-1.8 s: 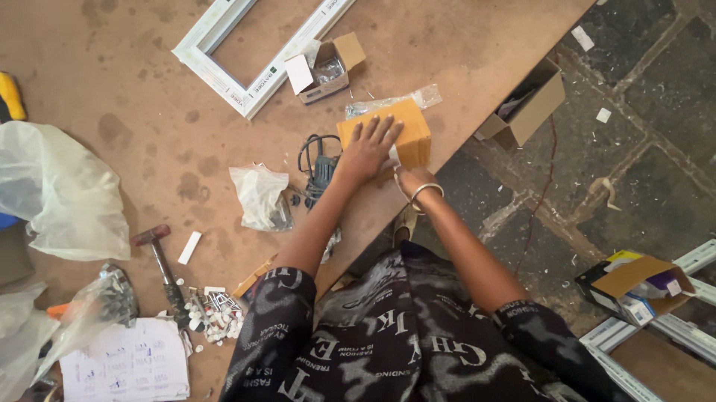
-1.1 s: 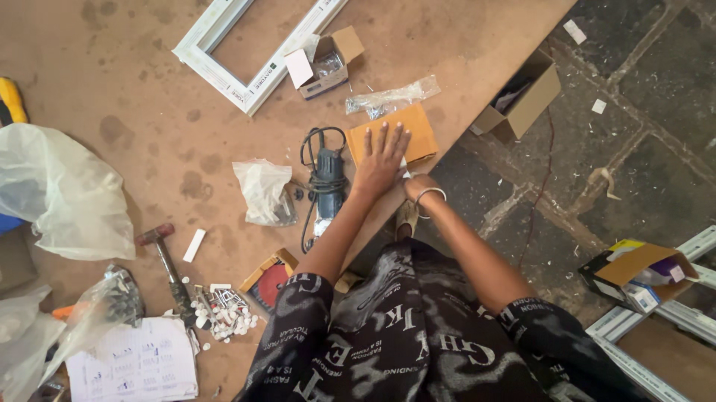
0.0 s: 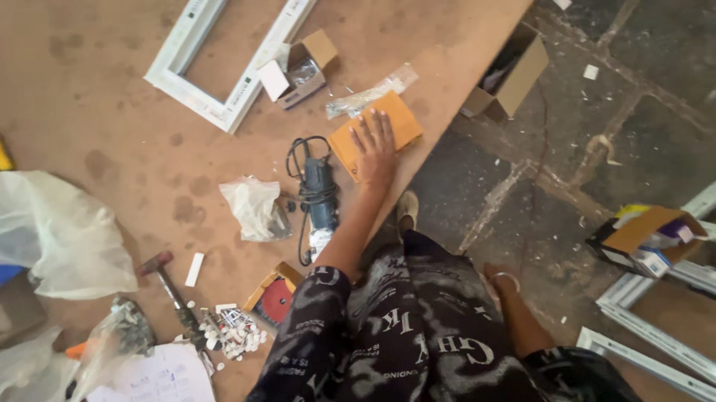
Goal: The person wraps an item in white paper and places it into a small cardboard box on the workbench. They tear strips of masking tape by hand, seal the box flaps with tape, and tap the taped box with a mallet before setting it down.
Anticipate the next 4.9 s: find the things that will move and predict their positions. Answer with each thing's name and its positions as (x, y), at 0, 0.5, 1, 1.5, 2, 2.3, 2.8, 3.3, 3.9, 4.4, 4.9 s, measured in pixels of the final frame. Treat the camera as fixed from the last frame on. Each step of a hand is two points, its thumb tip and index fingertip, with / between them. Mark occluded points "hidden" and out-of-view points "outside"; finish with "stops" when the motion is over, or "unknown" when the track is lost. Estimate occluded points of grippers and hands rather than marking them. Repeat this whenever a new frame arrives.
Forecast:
closed orange cardboard box: (376, 136) (379, 132) (380, 134) (303, 226) (213, 250) stops
small open cardboard box of hardware: (275, 298) (275, 298) (275, 298) (275, 298) (275, 298) (275, 298) (275, 298) (281, 309) (294, 280) (287, 290) (279, 303)
masking tape roll: hidden hidden hidden hidden hidden hidden (434, 237) (363, 235) (358, 252) (366, 250) (346, 283)
left hand: (387, 133)/(381, 103) (394, 167)/(370, 86) (397, 158)/(363, 97) (336, 236)/(260, 223) (251, 223)/(175, 251) (256, 217)/(186, 245) (238, 229)/(196, 251) (334, 295)/(297, 288) (342, 269)/(287, 248) (340, 288)/(279, 266) (362, 302)/(327, 270)
right hand: (473, 262)/(478, 271) (457, 259)/(460, 271) (454, 236)/(461, 248) (446, 185)/(457, 198) (421, 196)/(436, 208) (422, 216)/(440, 227) (420, 239)/(436, 247) (356, 250)/(365, 239) (355, 263)/(358, 266) (361, 246)/(370, 256) (357, 278)/(347, 281)

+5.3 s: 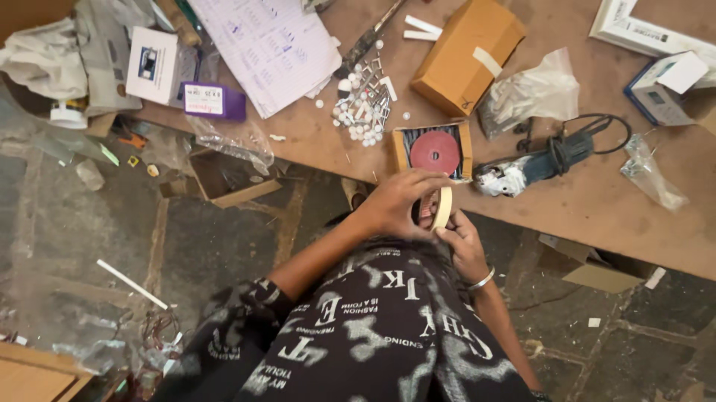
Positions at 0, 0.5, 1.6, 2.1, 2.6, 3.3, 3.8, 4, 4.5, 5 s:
plastic bag of white parts: (529, 95) (529, 95) (529, 95) (529, 95) (529, 95) (529, 95) (504, 98) (520, 105) (472, 177) (450, 158)
masking tape roll: (441, 209) (431, 193) (426, 211) (433, 221) (435, 212) (564, 202) stops
left hand: (430, 239)/(445, 181) (433, 233)/(441, 153) (407, 195)/(405, 191) (431, 210)/(426, 198) (428, 196)/(430, 176) (417, 177)/(414, 167) (420, 163)/(417, 156) (446, 165)/(439, 154) (439, 155)/(462, 160) (410, 138)/(418, 140)
right hand: (441, 229)/(431, 205) (434, 214)/(425, 181) (415, 241)/(419, 219) (431, 241)/(428, 229) (435, 226)/(434, 220) (535, 211)/(543, 206) (501, 79)/(519, 71) (517, 85)/(511, 86) (492, 148)/(485, 134) (450, 157)/(467, 134)

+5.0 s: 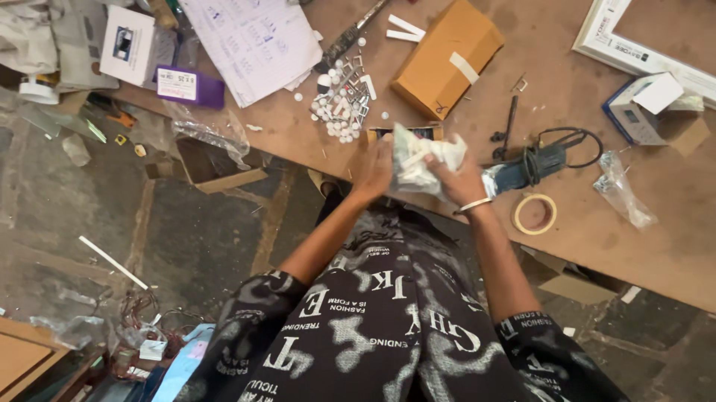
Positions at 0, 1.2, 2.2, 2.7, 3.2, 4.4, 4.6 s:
plastic bag of white parts: (423, 161) (409, 150) (414, 153) (424, 151) (417, 152) (412, 152) (411, 155)
left hand: (391, 137)/(400, 140) (412, 175)/(420, 142) (431, 182)/(428, 131) (425, 177)/(418, 126) (422, 180)/(404, 122) (439, 174)/(433, 127) (441, 180)/(435, 133)
right hand: (429, 159)/(449, 138) (430, 153)/(430, 128) (428, 179)/(438, 146) (453, 165)/(455, 161) (439, 163)/(442, 144) (454, 165)/(459, 153) (452, 165)/(457, 154)

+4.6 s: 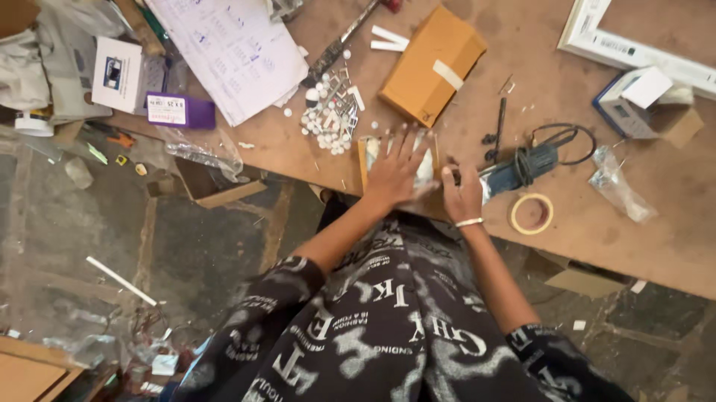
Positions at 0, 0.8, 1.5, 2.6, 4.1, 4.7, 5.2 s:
masking tape roll: (531, 213) (531, 213) (531, 213) (531, 213) (425, 206) (412, 173) (414, 175)
left hand: (435, 184)/(426, 138) (383, 145)/(358, 135) (378, 137)/(362, 129) (388, 142)/(372, 118) (404, 160)/(404, 156) (408, 153)/(422, 150) (418, 158)/(418, 157)
right hand: (446, 169)/(451, 157) (409, 148)/(437, 139) (415, 147)/(433, 133) (499, 222)/(527, 224) (410, 221)/(426, 211) (410, 186)/(418, 174) (413, 186)/(423, 177)

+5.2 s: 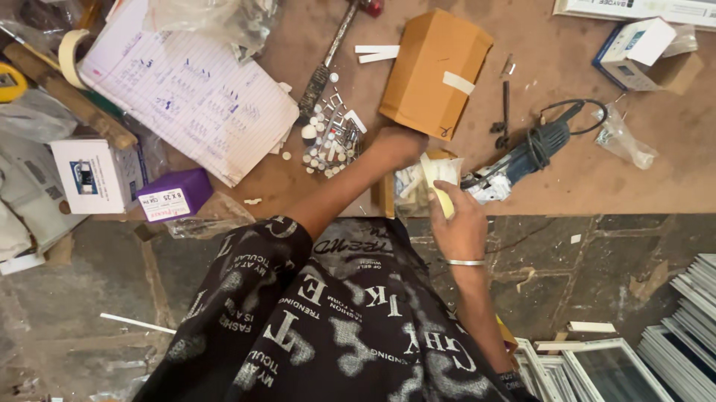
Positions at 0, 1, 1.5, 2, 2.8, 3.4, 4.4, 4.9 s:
small open cardboard box of hardware: (420, 184) (416, 180) (411, 181) (405, 177) (404, 181) (401, 185) (404, 170) (404, 170)
masking tape roll: (442, 199) (443, 214) (422, 233) (398, 225) (396, 235) (394, 239) (395, 216) (393, 212)
left hand: (418, 148)/(416, 146) (398, 206)/(425, 162) (395, 200)/(416, 158) (403, 213)/(411, 141) (395, 218)/(417, 138) (398, 217)/(433, 161) (402, 199)/(413, 142) (403, 198)/(413, 145)
right hand: (432, 195)/(439, 183) (429, 208)/(433, 194) (411, 223)/(412, 212) (390, 214)/(391, 212) (382, 232)/(385, 229) (384, 236)/(387, 238) (392, 206)/(388, 222) (390, 206)/(392, 212)

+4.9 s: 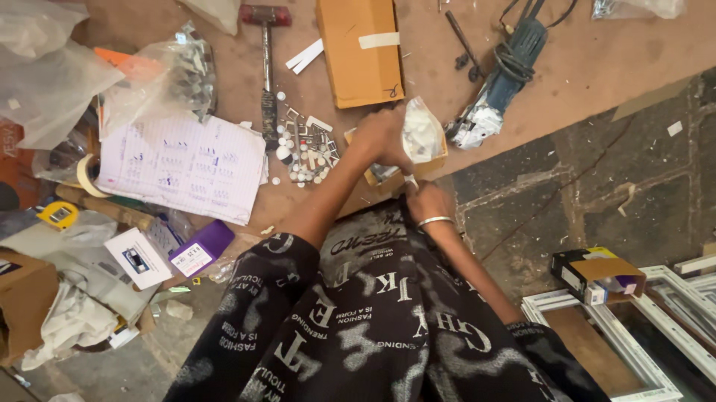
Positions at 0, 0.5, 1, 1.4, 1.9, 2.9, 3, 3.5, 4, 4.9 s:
small open cardboard box of hardware: (397, 145) (397, 148) (393, 153) (390, 158) (392, 151) (389, 188) (389, 188) (396, 180) (392, 174) (398, 154)
plastic bag of white parts: (415, 135) (413, 138) (408, 147) (408, 154) (404, 146) (390, 189) (390, 189) (404, 180) (401, 173) (400, 148)
masking tape roll: (412, 189) (463, 191) (449, 178) (461, 190) (476, 174) (436, 132) (433, 132) (476, 156) (458, 151) (448, 182)
left hand: (407, 172)/(397, 118) (404, 173)/(396, 115) (408, 179)/(398, 108) (413, 175)/(404, 118) (423, 173)/(383, 108) (397, 143)/(395, 132) (394, 145)/(388, 141) (405, 204)/(395, 144) (396, 216)/(414, 135) (436, 209)/(447, 192)
right hand: (409, 184)/(417, 189) (414, 196)/(468, 178) (410, 186)/(431, 182) (433, 187)/(449, 192) (453, 170)/(458, 172) (406, 145)/(419, 139) (408, 144)/(416, 137) (457, 158)/(462, 158) (441, 156)/(446, 153) (462, 193)/(440, 166)

